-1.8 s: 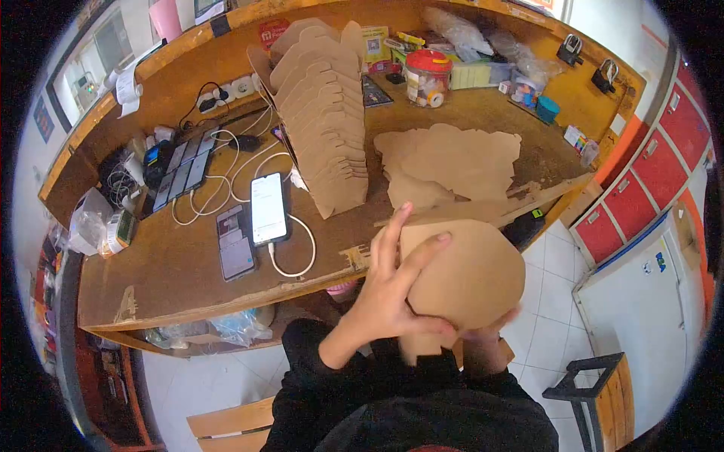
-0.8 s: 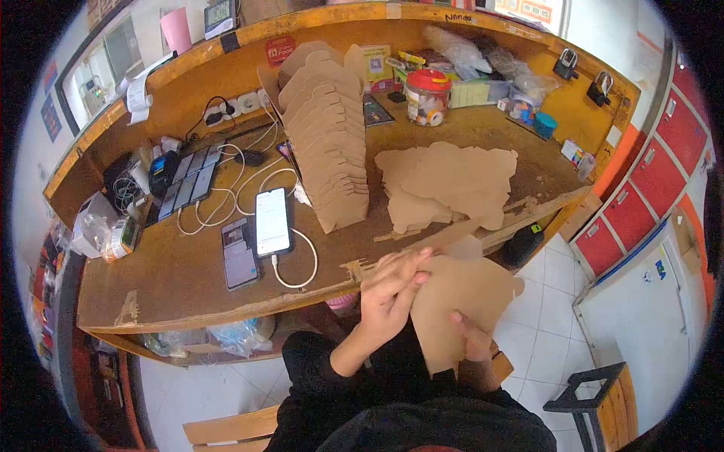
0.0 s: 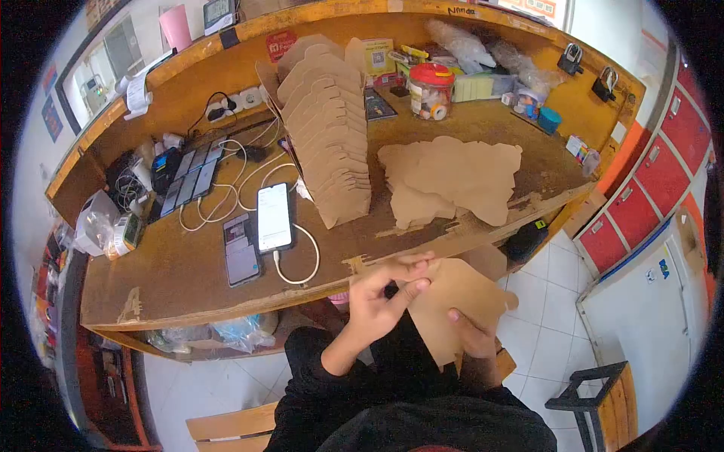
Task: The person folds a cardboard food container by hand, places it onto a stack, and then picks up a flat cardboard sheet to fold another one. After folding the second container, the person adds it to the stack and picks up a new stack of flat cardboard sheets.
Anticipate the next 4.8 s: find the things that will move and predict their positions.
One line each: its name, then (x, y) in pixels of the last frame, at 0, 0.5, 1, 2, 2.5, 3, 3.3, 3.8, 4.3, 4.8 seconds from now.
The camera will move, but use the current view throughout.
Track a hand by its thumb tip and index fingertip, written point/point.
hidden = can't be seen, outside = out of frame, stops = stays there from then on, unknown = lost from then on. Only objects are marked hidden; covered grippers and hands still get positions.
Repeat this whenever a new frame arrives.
brown cardboard food container: (458, 305) (456, 310) (458, 273) (446, 316) (439, 317) (459, 275) (460, 276) (451, 289) (442, 290) (465, 276)
left hand: (424, 286)/(422, 270) (421, 294)/(421, 274) (438, 302)/(417, 233) (442, 305)/(432, 275) (407, 304)/(408, 288) (432, 333)/(429, 316) (441, 323)/(430, 313) (437, 341)/(426, 316) (438, 360)/(428, 335) (426, 344)/(427, 305)
right hand: (451, 310)/(464, 277) (442, 323)/(449, 285) (471, 263)/(465, 245) (420, 384)/(432, 294) (515, 337)/(456, 278) (462, 298)/(471, 270) (457, 301)/(474, 265) (445, 316)/(459, 279) (452, 326)/(436, 293) (437, 339)/(435, 294)

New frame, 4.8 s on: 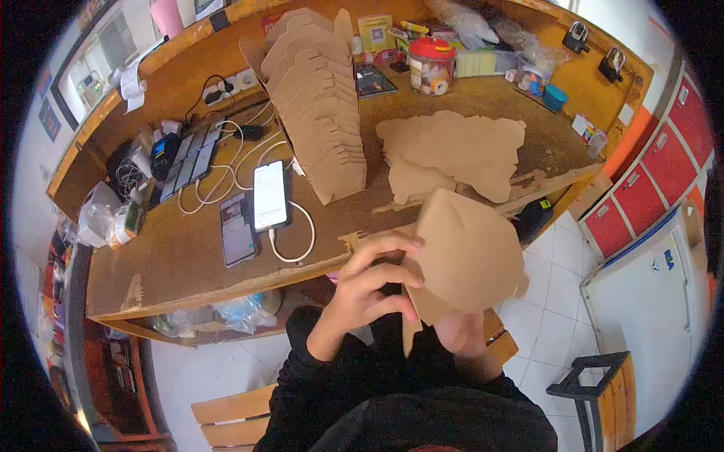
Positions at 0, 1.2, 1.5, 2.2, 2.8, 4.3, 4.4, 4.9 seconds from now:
brown cardboard food container: (462, 254) (450, 255) (444, 255) (449, 234) (449, 233) (436, 283) (433, 299) (425, 300)
left hand: (418, 326)/(419, 285) (426, 302)/(413, 290) (426, 293)/(410, 290) (411, 270)/(402, 277) (409, 270)/(385, 238) (441, 294)/(436, 241) (435, 291)/(426, 237) (436, 304)/(430, 252)
right hand: (431, 321)/(430, 272) (437, 291)/(447, 262) (431, 291)/(443, 250) (437, 283)/(440, 262) (408, 301)/(416, 272) (488, 303)/(439, 245) (509, 306)/(428, 252) (503, 331)/(407, 277)

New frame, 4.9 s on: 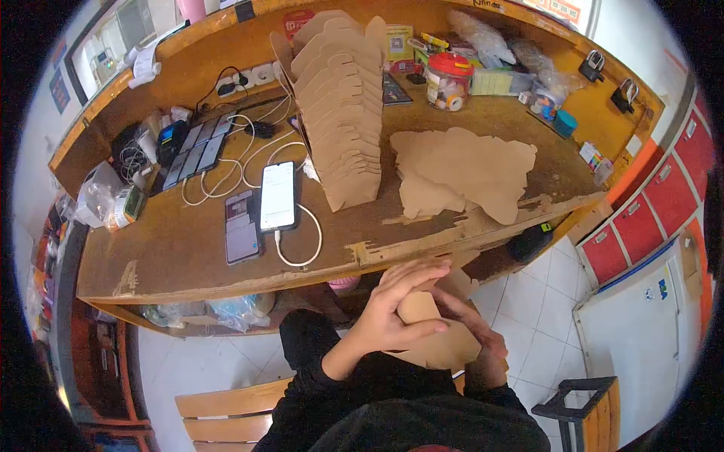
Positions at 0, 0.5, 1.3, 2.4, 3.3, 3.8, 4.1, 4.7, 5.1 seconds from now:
brown cardboard food container: (436, 316) (436, 313) (433, 304) (425, 284) (391, 158) outside (329, 12) (334, 14) (339, 22)
left hand: (445, 321)/(445, 270) (416, 291)/(432, 275) (414, 290)/(417, 274) (401, 338)/(402, 248) (371, 293)/(370, 205) outside/(297, 5) (321, 33)/(301, 9) (311, 41)/(292, 3) (317, 63)/(303, 7)
right hand: (507, 351)/(417, 292) (454, 327)/(471, 281) (430, 340)/(431, 290) (408, 338)/(394, 310) (440, 237)/(471, 148) outside (365, 26)/(363, 10) (375, 54)/(375, 8) (383, 67)/(377, 18)

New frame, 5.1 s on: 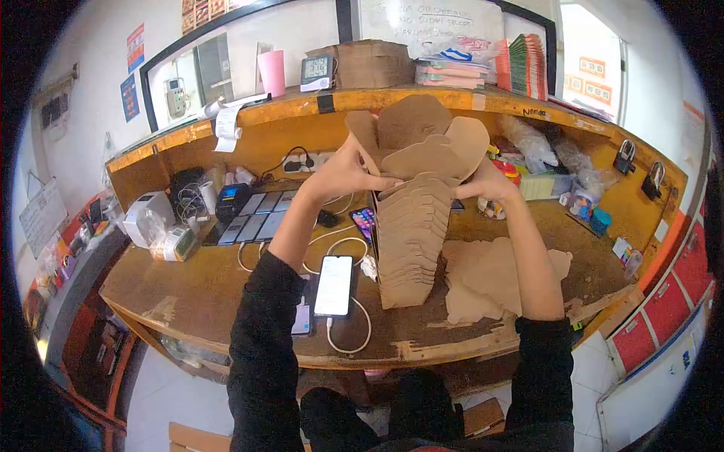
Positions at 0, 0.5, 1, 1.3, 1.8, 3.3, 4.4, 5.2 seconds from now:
left hand: (399, 188)/(387, 126) (400, 181)/(394, 138) (403, 167)/(396, 139) (401, 170)/(391, 143) (401, 160)/(386, 143) (402, 165)/(385, 114) (392, 163)/(390, 128) (386, 180)/(398, 139)
right hand: (450, 194)/(446, 142) (445, 190)/(441, 151) (443, 183)/(440, 145) (441, 177)/(439, 147) (444, 179)/(442, 149) (443, 182)/(436, 144) (442, 181)/(439, 142) (441, 187)/(435, 145)

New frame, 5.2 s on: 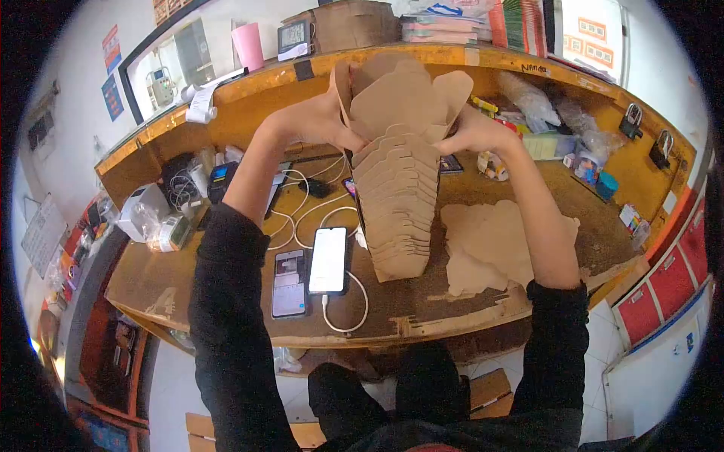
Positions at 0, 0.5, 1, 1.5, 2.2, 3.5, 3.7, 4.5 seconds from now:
brown cardboard container sheet: (503, 237) (503, 237) (503, 237) (503, 237) (503, 237) (488, 345) (482, 393) (438, 386)
left hand: (366, 145)/(378, 98) (373, 138)/(368, 86) (368, 149)/(355, 67) (367, 150)/(370, 105) (362, 124)/(354, 98) (499, 367)/(495, 304) (475, 365)/(470, 324) (415, 371)/(427, 355)
right hand: (431, 149)/(423, 103) (436, 143)/(429, 102) (431, 151)/(423, 109) (433, 158)/(421, 106) (433, 109)/(416, 94) (501, 410)/(483, 361) (490, 411)/(480, 352) (446, 382)/(460, 337)

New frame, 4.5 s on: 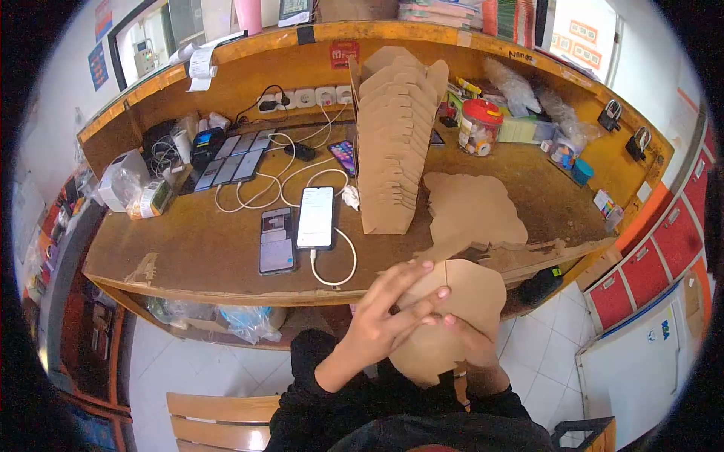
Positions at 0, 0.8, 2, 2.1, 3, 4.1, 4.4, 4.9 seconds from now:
brown cardboard container sheet: (452, 305) (503, 271) (422, 316) (409, 321) (415, 385) (420, 353) (422, 348) (432, 340)
left hand: (420, 304)/(433, 284) (464, 340)/(448, 328) (421, 360)/(400, 271) (412, 348)/(373, 266) (387, 384)/(398, 367) (394, 377)/(408, 355) (393, 361)/(392, 327) (409, 371)/(401, 309)
right hand: (449, 317)/(458, 274) (481, 343)/(473, 321) (426, 374)/(418, 353) (425, 368)/(417, 348) (415, 398)/(406, 376) (423, 382)/(416, 359) (427, 377)/(415, 353) (435, 396)/(416, 379)

